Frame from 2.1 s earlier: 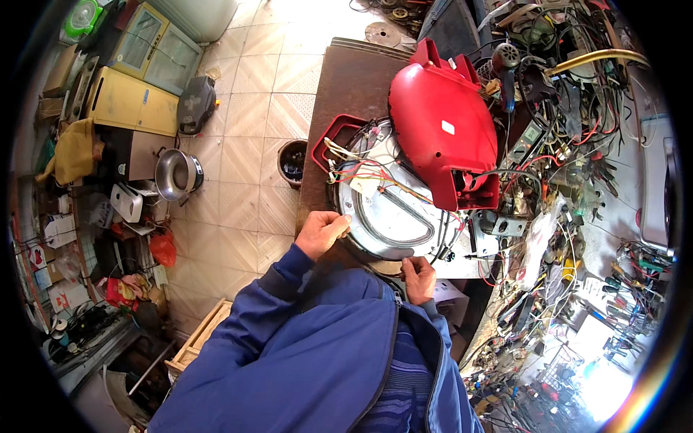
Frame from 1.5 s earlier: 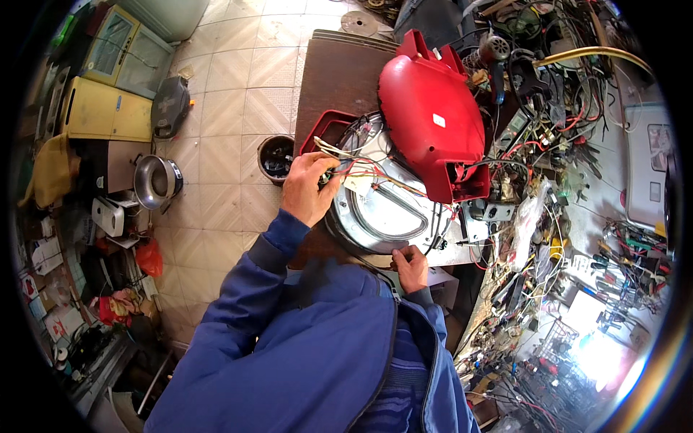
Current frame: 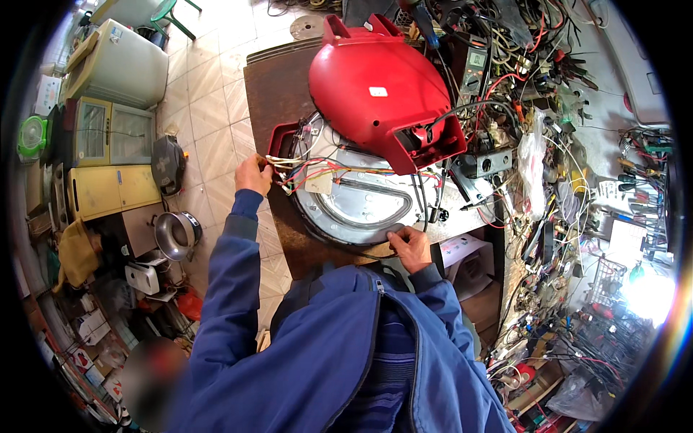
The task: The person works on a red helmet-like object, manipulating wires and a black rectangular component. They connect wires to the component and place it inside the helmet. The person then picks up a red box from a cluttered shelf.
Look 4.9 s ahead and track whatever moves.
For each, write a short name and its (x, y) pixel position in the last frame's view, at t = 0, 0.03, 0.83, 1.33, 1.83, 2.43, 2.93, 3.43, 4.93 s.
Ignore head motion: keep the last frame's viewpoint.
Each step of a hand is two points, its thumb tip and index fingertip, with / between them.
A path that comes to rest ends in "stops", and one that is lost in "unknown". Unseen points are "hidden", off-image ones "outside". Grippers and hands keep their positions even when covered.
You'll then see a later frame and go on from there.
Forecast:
black power cord with plug: (423, 211) (423, 211) (422, 219) (430, 229) (424, 279) (385, 264) (385, 239) (479, 111) (367, 130)
bundle of colored wires: (311, 167) (311, 166) (302, 187) (314, 184) stops
left hand: (268, 165)/(265, 164) (268, 167)/(264, 164) (264, 191)/(261, 192) (319, 251)/(314, 255) (367, 294)/(366, 269) (337, 298)/(335, 289) (334, 287)/(327, 281) (322, 273)/(312, 266) (337, 209)/(349, 220)
right hand: (390, 234)/(394, 241) (390, 234)/(395, 241) (426, 239)/(430, 242) (422, 251)/(414, 258) (448, 252)/(435, 259) (412, 254)/(404, 263) (468, 203)/(462, 205) (506, 135)/(510, 124) (487, 178)/(481, 181)

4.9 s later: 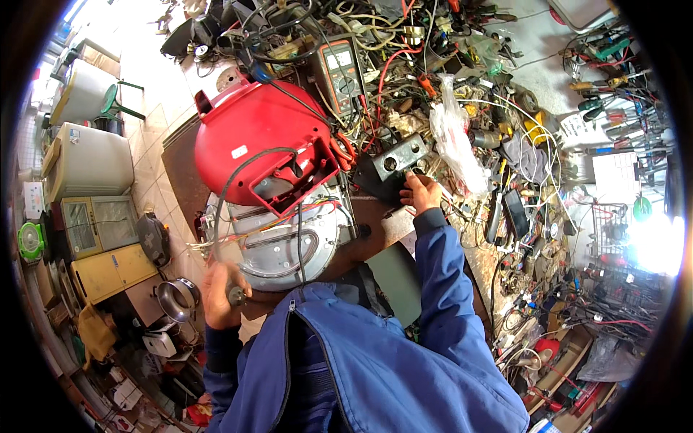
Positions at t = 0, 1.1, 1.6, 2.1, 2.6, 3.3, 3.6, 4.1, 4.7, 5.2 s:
black power cord with plug: (225, 193) (227, 213) (227, 215) (233, 205) (237, 198) (238, 200) (236, 203) (238, 198) stops
gray power socket block: (398, 158) (419, 102) (404, 100) stops
black rectangular cover: (377, 182) (377, 182) (377, 182) (377, 182) (378, 179) (416, 140) (452, 100) stops
left hand: (218, 266)/(234, 271) (226, 271)/(241, 274) (225, 268)/(238, 272) (225, 271)/(238, 279) (228, 271)/(242, 279) (233, 271)/(246, 280) (231, 274)/(245, 281) (233, 272)/(243, 280) (235, 274)/(247, 279) (237, 272)/(250, 281)
right hand: (407, 174)/(408, 178) (430, 116)/(431, 119) (374, 240)/(375, 239) (392, 223)/(390, 224) (391, 200)/(412, 173) (418, 168)/(442, 138) (456, 127)/(475, 118) (394, 218)/(399, 220) (387, 216)/(389, 213) (395, 211)/(405, 218)

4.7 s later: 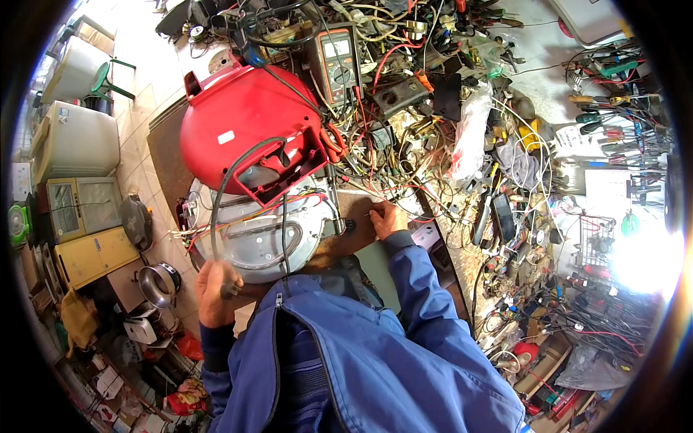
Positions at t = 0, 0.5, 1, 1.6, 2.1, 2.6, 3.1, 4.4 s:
black power cord with plug: (223, 185) (224, 183) (224, 182) (230, 184) (301, 189) (291, 198) (262, 197) (324, 241)
pair of multimeter probes: (392, 201) (395, 203) (401, 215) (420, 214) (351, 238) (331, 223) (298, 252) (297, 282)
left hand: (216, 265)/(227, 271) (217, 263)/(230, 273) (217, 261)/(230, 272) (222, 264)/(233, 271) (313, 262)/(312, 240) (293, 262)/(290, 264) (272, 242)/(275, 250) (261, 295)/(259, 280)
right hand: (373, 211)/(376, 207) (382, 206)/(391, 214) (402, 207)/(402, 216) (421, 208)/(419, 213) (367, 205)/(359, 214) (337, 211)/(337, 206) (317, 244)/(306, 252) (314, 245)/(309, 254)

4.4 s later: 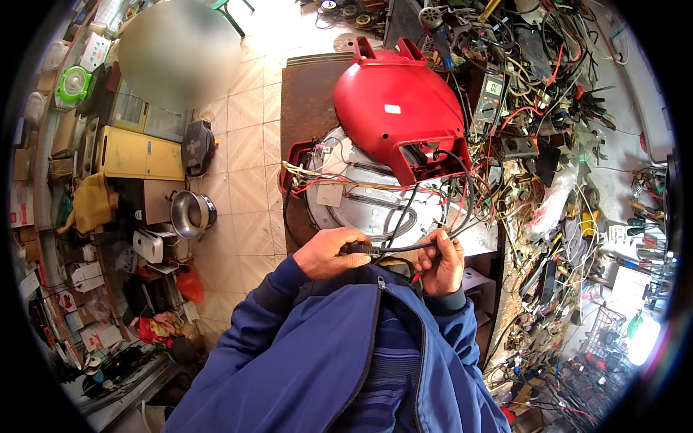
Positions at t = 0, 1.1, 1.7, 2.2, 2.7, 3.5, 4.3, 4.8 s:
black power cord with plug: (449, 234) (386, 237) (401, 229) (404, 230) (419, 235) (384, 161) (419, 167) (419, 167)
pair of multimeter probes: (427, 258) (443, 255) (424, 263) (438, 261) (436, 257) (434, 224) (436, 222) (440, 216)
bundle of colored wires: (338, 180) (338, 180) (338, 180) (338, 180) (338, 180) (338, 180) (351, 188) (357, 193)
left hand: (367, 261)/(366, 247) (318, 245)/(323, 224) (324, 243)/(329, 223) (335, 242)/(338, 222) (325, 239)/(335, 223) (316, 183)/(314, 166) (404, 209)/(407, 204) (412, 210)/(413, 205)
right hand: (444, 232)/(435, 240) (446, 251)/(445, 247) (420, 257)/(423, 252) (434, 250)/(429, 252) (433, 246)/(425, 242) (431, 205)/(427, 208) (429, 207)/(424, 211) (423, 209)/(421, 213)

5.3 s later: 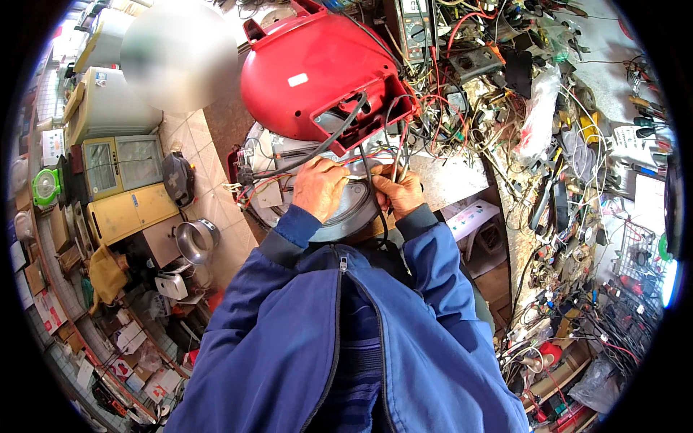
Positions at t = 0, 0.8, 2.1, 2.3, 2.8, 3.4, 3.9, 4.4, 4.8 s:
pair of multimeter probes: (397, 173) (388, 178) (403, 179) (405, 179) (403, 178) (408, 180) (409, 179) (410, 177) (417, 205)
bundle of colored wires: (344, 163) (327, 176) (333, 174) (335, 174) (334, 173) (334, 173) (335, 173) (332, 173) (273, 183)
left hand: (347, 182)/(347, 174) (323, 186)/(323, 177) (322, 186)/(319, 178) (323, 185)/(320, 178) (321, 185)/(320, 178) (322, 185)/(320, 178) (322, 185)/(320, 179) (325, 185)/(323, 180) (266, 202)/(256, 189)
right hand: (374, 179)/(373, 175) (362, 182)/(363, 178) (380, 169)/(381, 173) (382, 170)/(383, 174) (381, 170)/(382, 163) (392, 166)/(392, 172) (399, 162)/(402, 168) (399, 160)/(402, 169) (433, 176)/(409, 193)

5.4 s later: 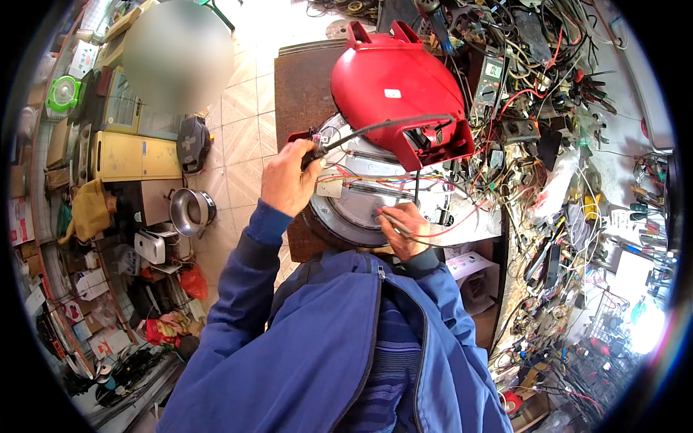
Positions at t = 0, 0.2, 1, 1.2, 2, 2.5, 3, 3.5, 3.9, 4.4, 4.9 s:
black power cord with plug: (374, 127) (370, 125) (368, 137) (370, 135) (367, 128) (370, 146) (385, 158) (416, 152) (435, 159) (446, 167) (451, 164)
pair of multimeter probes: (400, 227) (423, 221) (427, 232) (426, 233) (425, 231) (432, 235) (423, 228) (404, 247) (389, 247) stops
left hand: (321, 161)/(313, 150) (330, 179)/(345, 189) (377, 217)/(383, 201) (378, 223)/(384, 207) (396, 226)/(401, 211) (403, 217)/(405, 209) (403, 220)/(405, 213) (399, 212)/(395, 207) (403, 212)/(400, 205) (406, 214)/(405, 203) (408, 213)/(407, 198)
right hand: (384, 219)/(386, 209) (410, 212)/(404, 207) (427, 222)/(416, 213) (425, 224)/(413, 221) (425, 220)/(408, 213) (436, 223)/(420, 214) (442, 227)/(422, 216) (406, 245)/(396, 243) (384, 246)/(383, 243) (381, 244)/(383, 246) (382, 242)/(382, 240)

